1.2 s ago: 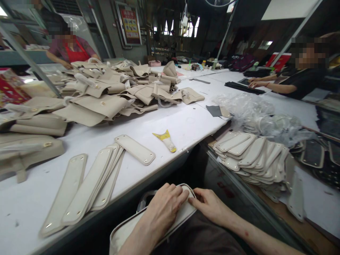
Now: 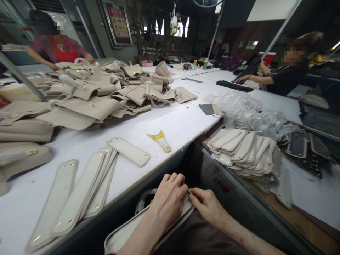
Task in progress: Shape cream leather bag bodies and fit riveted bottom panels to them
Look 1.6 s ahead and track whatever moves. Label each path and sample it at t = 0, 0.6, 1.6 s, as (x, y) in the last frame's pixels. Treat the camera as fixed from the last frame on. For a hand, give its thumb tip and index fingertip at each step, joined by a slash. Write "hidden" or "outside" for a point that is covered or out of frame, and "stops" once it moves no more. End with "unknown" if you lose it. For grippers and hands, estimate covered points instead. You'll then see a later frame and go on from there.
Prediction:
cream leather bag body: (149, 227) (164, 217) (167, 223)
left hand: (185, 194)/(185, 198) (179, 185)/(186, 189) (180, 187)/(185, 190)

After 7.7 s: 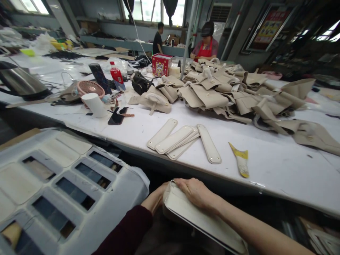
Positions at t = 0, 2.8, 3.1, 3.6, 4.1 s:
cream leather bag body: (202, 221) (197, 209) (202, 213) (203, 209) (204, 211)
right hand: (178, 182)/(173, 185) (235, 254)/(229, 254) outside outside/(219, 238) (188, 246)/(192, 220)

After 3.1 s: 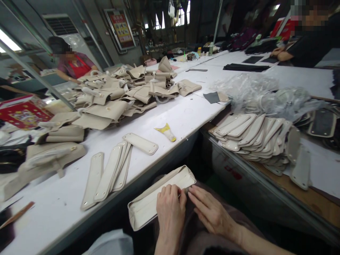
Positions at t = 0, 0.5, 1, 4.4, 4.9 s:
cream leather bag body: (159, 198) (160, 194) (162, 194) (171, 186) (173, 191)
yellow forked shaping tool: (167, 132) (167, 132) (167, 132) (208, 180) (206, 193)
left hand: (180, 190)/(181, 196) (169, 202)/(172, 203) (154, 215)/(153, 214) (196, 173)/(200, 178) (191, 181)/(201, 176)
right hand: (200, 209)/(190, 196) (186, 213)/(178, 197) (168, 229)/(158, 212) (200, 177)/(202, 179) (202, 185)/(207, 192)

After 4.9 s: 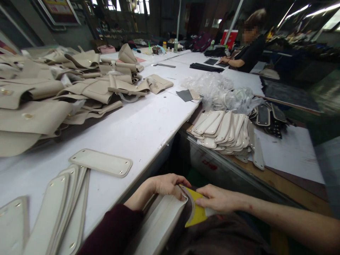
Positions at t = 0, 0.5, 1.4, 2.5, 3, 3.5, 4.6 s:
cream leather bag body: (162, 225) (161, 222) (155, 226) (162, 233) (162, 223) (161, 229) (160, 226)
yellow forked shaping tool: (199, 208) (195, 209) (187, 212) (191, 195) (168, 179) (172, 180) (179, 176)
left hand: (183, 203)/(191, 190) (182, 201)/(190, 187) (183, 203)/(190, 173) (170, 186)/(176, 186) (168, 186)/(174, 188) (168, 188)/(169, 201) (168, 188)/(169, 175)
right hand: (196, 203)/(201, 209) (191, 202)/(196, 210) (182, 202)/(186, 213) (181, 186)/(178, 198) (179, 192)/(178, 195) (169, 184)/(173, 186) (165, 176)/(174, 171)

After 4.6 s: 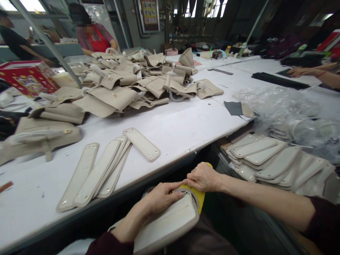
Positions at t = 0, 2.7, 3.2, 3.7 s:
cream leather bag body: (167, 223) hidden (145, 226) (148, 228)
yellow forked shaping tool: (198, 190) (114, 211) (115, 213) (117, 217)
right hand: (184, 181)/(194, 182) (88, 233)/(108, 210) (88, 241)/(108, 217) (91, 237)/(111, 215)

